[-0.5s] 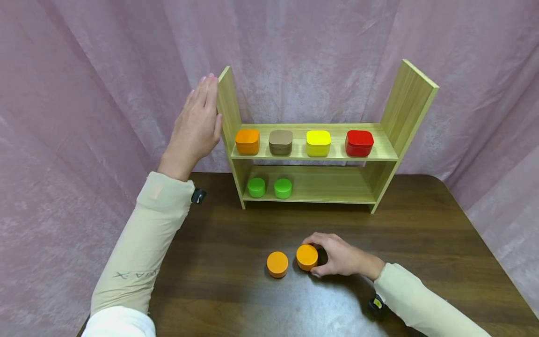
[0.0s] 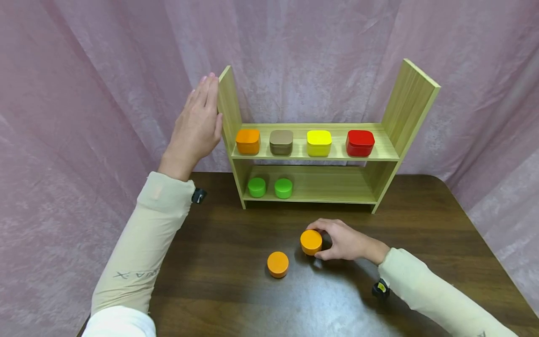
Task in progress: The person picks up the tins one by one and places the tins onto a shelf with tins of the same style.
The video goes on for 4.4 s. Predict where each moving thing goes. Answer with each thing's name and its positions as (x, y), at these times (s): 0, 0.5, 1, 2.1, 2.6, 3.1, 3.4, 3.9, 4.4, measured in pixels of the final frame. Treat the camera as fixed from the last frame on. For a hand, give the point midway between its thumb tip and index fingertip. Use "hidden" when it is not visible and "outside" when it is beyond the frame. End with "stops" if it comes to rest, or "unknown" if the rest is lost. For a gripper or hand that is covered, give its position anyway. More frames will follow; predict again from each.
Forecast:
round orange tin: (311, 242) (312, 223) (309, 202) (310, 189) stops
right hand: (307, 243) (308, 223) (306, 204) (308, 190) (308, 191) (312, 191) (318, 197) (307, 223) (289, 250)

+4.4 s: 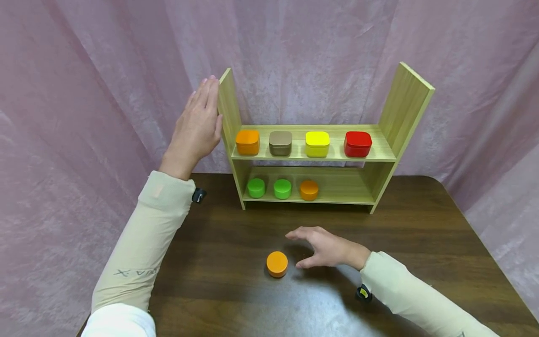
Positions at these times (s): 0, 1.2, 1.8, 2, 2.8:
round orange tin: (277, 264) (286, 264) (322, 250) (336, 241) (349, 194)
right hand: (288, 249) (284, 265) (318, 250) (332, 241) (345, 197)

